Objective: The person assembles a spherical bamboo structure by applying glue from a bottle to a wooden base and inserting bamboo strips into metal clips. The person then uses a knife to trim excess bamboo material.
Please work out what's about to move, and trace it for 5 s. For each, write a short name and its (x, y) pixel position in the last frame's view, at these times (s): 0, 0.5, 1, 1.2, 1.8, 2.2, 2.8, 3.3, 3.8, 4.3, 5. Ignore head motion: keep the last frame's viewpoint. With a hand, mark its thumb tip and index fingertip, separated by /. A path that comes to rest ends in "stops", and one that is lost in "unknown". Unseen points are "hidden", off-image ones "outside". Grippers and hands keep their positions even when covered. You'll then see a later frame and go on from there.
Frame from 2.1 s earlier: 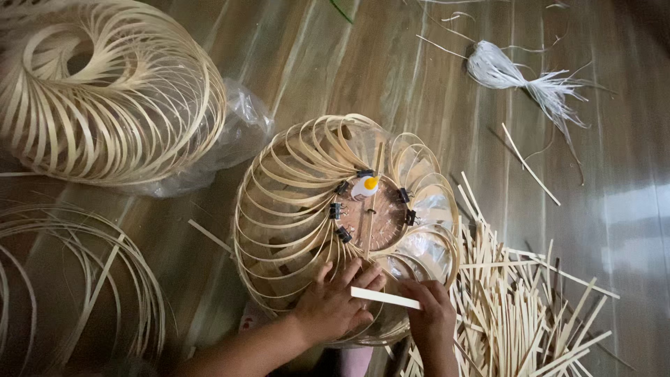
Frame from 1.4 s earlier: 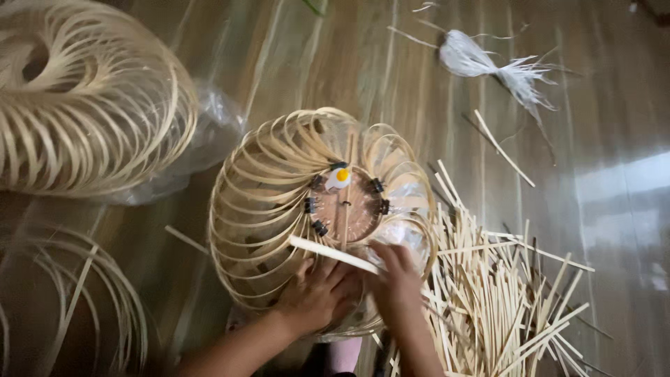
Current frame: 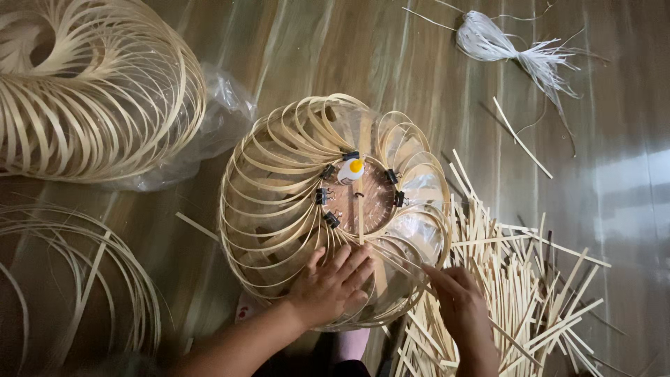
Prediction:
white glue bottle with yellow nozzle: (351, 170) (351, 170) (351, 170) (351, 170) (354, 171) (404, 256) (392, 272) (390, 270) (387, 271) (384, 267) (407, 229)
flat bamboo strip: (445, 296) (440, 287) (439, 286) (445, 284) (446, 285) (448, 286) (444, 277) (442, 276) (440, 277) (443, 277) (453, 287)
left hand: (365, 296)/(370, 262) (369, 294)/(372, 257) (380, 289)/(376, 244) (378, 287)/(376, 243) (381, 290)/(379, 251) (381, 285)/(381, 246) (382, 284)/(376, 248) (383, 282)/(376, 245) (384, 283)/(379, 238) (382, 284)/(378, 246) (386, 285)/(381, 244)
right hand: (433, 279)/(425, 268) (421, 269)/(414, 256) (417, 266)/(412, 256) (414, 264)/(413, 250) (350, 180)/(366, 165) (396, 272)/(412, 250) (384, 280)/(402, 261) (384, 275)/(401, 259) (383, 279)/(399, 261) (379, 272)/(396, 257) (399, 245)/(409, 224)

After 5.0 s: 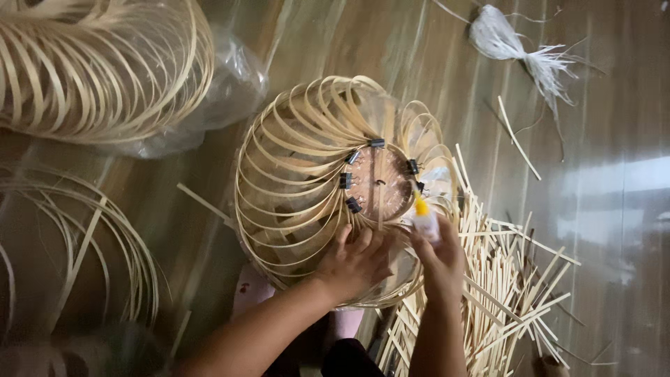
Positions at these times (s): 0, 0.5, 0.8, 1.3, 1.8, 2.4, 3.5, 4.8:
white glue bottle with yellow nozzle: (425, 220) (376, 175) (374, 163) stops
black binder clip: (419, 187) (419, 187) (419, 187) (417, 194) (372, 217) stops
left hand: (394, 273)/(396, 232) (377, 279)/(378, 246) (380, 277)/(383, 239) (374, 269)/(378, 245) (381, 271)/(376, 241) (383, 270)/(383, 236) (382, 262)/(386, 238) (381, 261)/(393, 231)
right hand: (415, 235)/(424, 215) (367, 175)/(385, 161) (393, 192)/(423, 176) (412, 195)/(423, 204) (378, 225)/(380, 216) (373, 220)/(373, 208) (396, 247)/(398, 237) (409, 172)/(412, 160)

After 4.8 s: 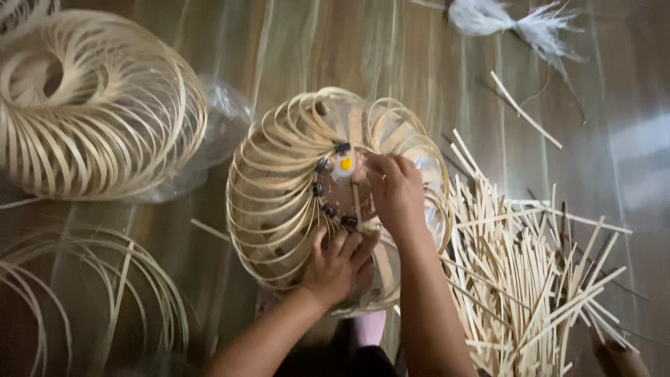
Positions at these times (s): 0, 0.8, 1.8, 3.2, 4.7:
black binder clip: (349, 221) (349, 221) (349, 221) (405, 239) hidden
black binder clip: (342, 148) (347, 142) (387, 160) (360, 187) (360, 187)
right hand: (374, 173)/(373, 161) (345, 140)/(344, 137) (400, 166)/(405, 159) (407, 248)/(408, 234) (347, 170)/(363, 152)

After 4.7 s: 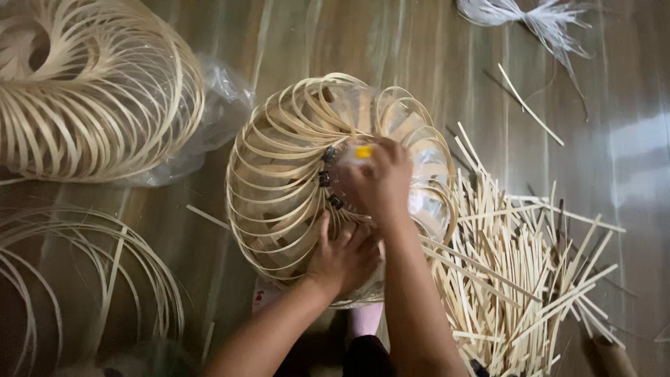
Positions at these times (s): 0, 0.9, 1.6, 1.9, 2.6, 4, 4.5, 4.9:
white glue bottle with yellow nozzle: (358, 156) (396, 247) (403, 245) (411, 198) (380, 142) stops
black binder clip: hidden (381, 197) (381, 197) (381, 197) (381, 197) hidden (380, 218) (393, 224)
right hand: (351, 162)/(369, 144) (389, 256)/(407, 237) (400, 253)/(413, 236) (401, 209)/(412, 193) (373, 150)/(394, 133) (373, 222)/(358, 204) (383, 234)/(378, 210) (383, 225)/(384, 207)

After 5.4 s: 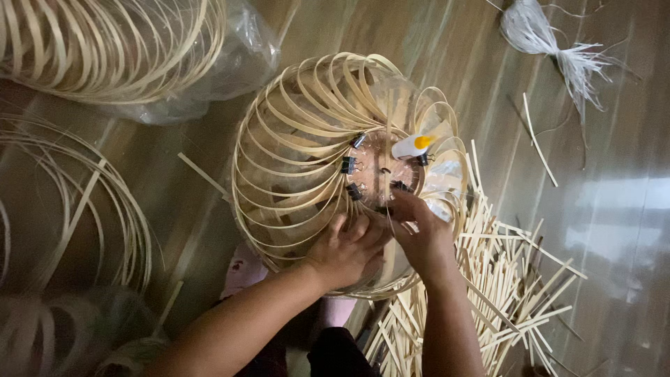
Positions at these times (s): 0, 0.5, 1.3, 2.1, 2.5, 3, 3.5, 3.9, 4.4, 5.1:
round bamboo loop frame on wooden base: (350, 175) (350, 175) (350, 175) (350, 175) (350, 175) (344, 175) (347, 158) (367, 159) (371, 147) (371, 147)
flat bamboo strip: (461, 270) (463, 277) (469, 281) (486, 238) stops
black binder clip: (385, 210) (378, 211) (377, 208) (408, 205) stops
knife with wooden handle: hidden hidden hidden hidden hidden hidden (373, 318) (372, 306) (396, 316) (371, 293)
left hand: (382, 259)/(390, 227) (383, 256)/(390, 227) (384, 257)/(392, 227) (382, 261)/(392, 229) (383, 258)/(396, 225) (286, 221)/(283, 194) (269, 229)/(269, 205) (294, 252)/(302, 230) (297, 296)/(312, 272) (273, 293)/(285, 272)
right hand: (389, 219)/(395, 193) (381, 219)/(374, 198) (382, 213)/(387, 205) (419, 250)/(422, 236) (463, 340)/(464, 332) (364, 303)/(365, 285) (365, 321)/(380, 319) (362, 313)/(363, 317) (360, 295)/(365, 291) (349, 283)/(352, 276)

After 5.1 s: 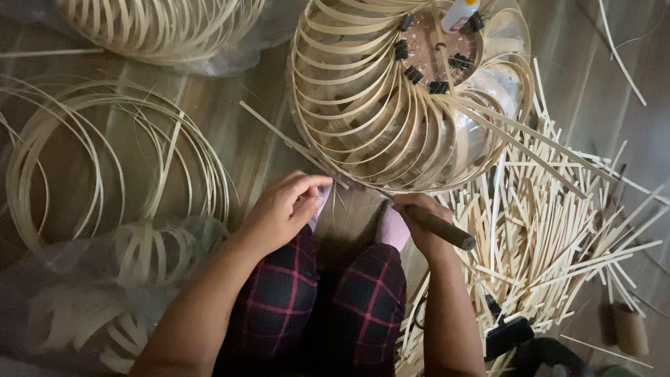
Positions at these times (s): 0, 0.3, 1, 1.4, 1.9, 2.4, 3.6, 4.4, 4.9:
knife with wooden handle: (419, 215) (415, 214) (405, 218) (388, 202) (394, 195) (396, 192) (399, 213) (454, 223) (421, 196)
left hand: (320, 200)/(330, 182) (327, 202)/(333, 183) (433, 230)/(446, 222) (412, 207)/(426, 203) (423, 193)/(436, 187) (422, 186)/(435, 176) (425, 218)/(440, 200) (418, 201)/(424, 177) (426, 209)/(438, 179)
right hand: (395, 207)/(398, 200) (393, 207)/(395, 200) (402, 203)/(409, 183) (492, 210)/(496, 220) (400, 198)/(406, 190) (400, 194)/(406, 192) (395, 207)/(400, 198) (439, 214)/(443, 206) (403, 194)/(407, 187)

